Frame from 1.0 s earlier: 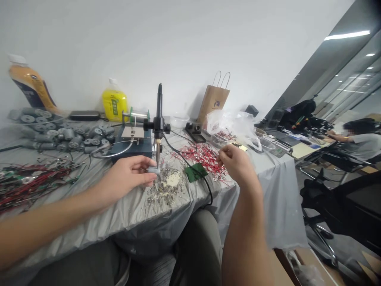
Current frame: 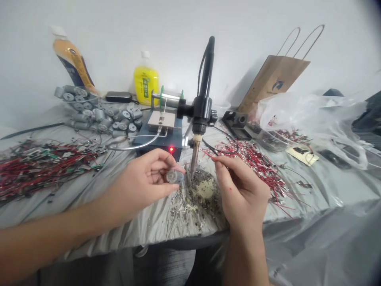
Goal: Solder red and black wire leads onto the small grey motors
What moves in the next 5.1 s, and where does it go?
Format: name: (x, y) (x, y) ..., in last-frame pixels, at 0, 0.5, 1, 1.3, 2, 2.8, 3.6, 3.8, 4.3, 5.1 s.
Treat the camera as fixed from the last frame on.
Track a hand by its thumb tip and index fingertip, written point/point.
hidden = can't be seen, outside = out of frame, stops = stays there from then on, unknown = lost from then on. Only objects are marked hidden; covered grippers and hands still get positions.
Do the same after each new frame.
red wire lead: (210, 156) (211, 157) (210, 166) (222, 164) (214, 181) (210, 181) (209, 178) stops
left hand: (182, 185)/(175, 171) (183, 182)/(186, 173) (182, 184)/(187, 172) (187, 186)/(185, 171) (189, 187)/(186, 170) stops
right hand: (218, 164)/(210, 163) (219, 168)/(213, 161) (216, 171)/(214, 168) (228, 169)/(228, 159) (229, 182)/(221, 181) (228, 179)/(219, 181) (227, 178)/(219, 178) (228, 179)/(220, 179) (223, 177)/(216, 180) (224, 179)/(216, 180)

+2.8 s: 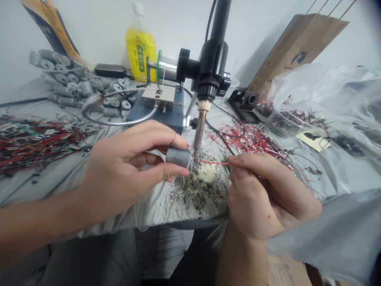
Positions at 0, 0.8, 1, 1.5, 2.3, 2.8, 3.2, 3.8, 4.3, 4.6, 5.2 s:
left hand: (192, 168)/(188, 150) (189, 167)/(190, 144) (188, 167)/(190, 146) (187, 166)/(189, 147) (185, 166)/(189, 147) (187, 167)/(191, 147) (187, 170)/(194, 148) (187, 169)/(191, 147) (183, 165)/(192, 147) (181, 164)/(192, 146) (180, 164)/(192, 147)

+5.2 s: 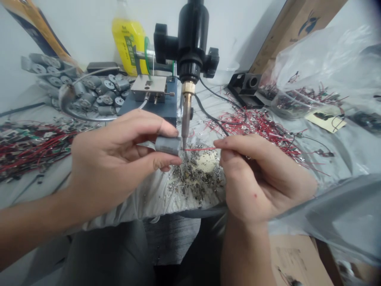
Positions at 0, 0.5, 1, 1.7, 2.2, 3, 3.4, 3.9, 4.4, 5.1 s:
left hand: (173, 155)/(180, 135) (175, 156)/(178, 135) (175, 155)/(177, 135) (175, 153)/(178, 134) (175, 157)/(178, 137) (176, 156)/(176, 137) (179, 158)/(178, 141) (181, 161)/(178, 144) (183, 161)/(174, 147) (178, 156)/(173, 144)
right hand: (228, 147)/(216, 149) (228, 147)/(215, 147) (227, 147)/(216, 147) (228, 148)/(215, 148) (225, 147)/(212, 148) (225, 145)/(214, 146) (225, 148)/(213, 149) (204, 154)/(197, 144) (204, 152)/(198, 151) (206, 151)/(201, 156)

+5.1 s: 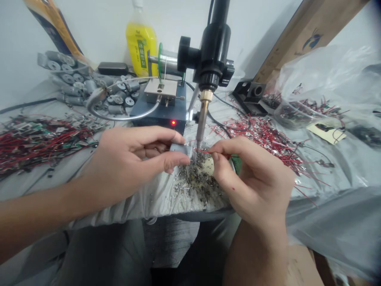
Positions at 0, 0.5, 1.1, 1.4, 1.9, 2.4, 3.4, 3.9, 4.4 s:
small grey motor: (179, 150) (179, 149) (177, 150) (175, 150) (173, 146) hidden hidden (129, 172) (136, 181)
red wire lead: (205, 151) (206, 151) (205, 153) (200, 159) hidden hidden hidden hidden hidden
left hand: (188, 158)/(184, 146) (187, 154)/(182, 141) (187, 151)/(180, 145) (185, 155)/(175, 146) (189, 163)/(183, 156) (103, 231)/(114, 216) unknown
right hand: (215, 155)/(211, 159) (216, 154)/(212, 160) (216, 156)/(212, 163) (265, 158)/(265, 145) unknown

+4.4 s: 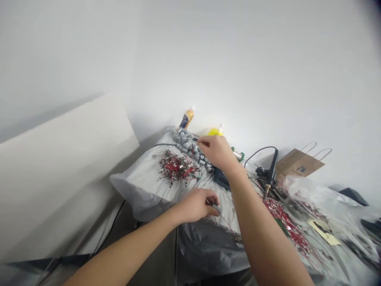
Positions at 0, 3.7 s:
small grey motor: (215, 209) (235, 213)
black wire lead: (195, 140) (297, 210)
right hand: (198, 138)/(202, 144) (292, 209)/(293, 211)

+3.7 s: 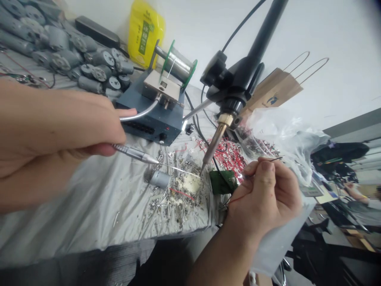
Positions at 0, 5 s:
black wire lead: (271, 160) (287, 165)
right hand: (261, 160)/(262, 162) (280, 166)/(276, 165)

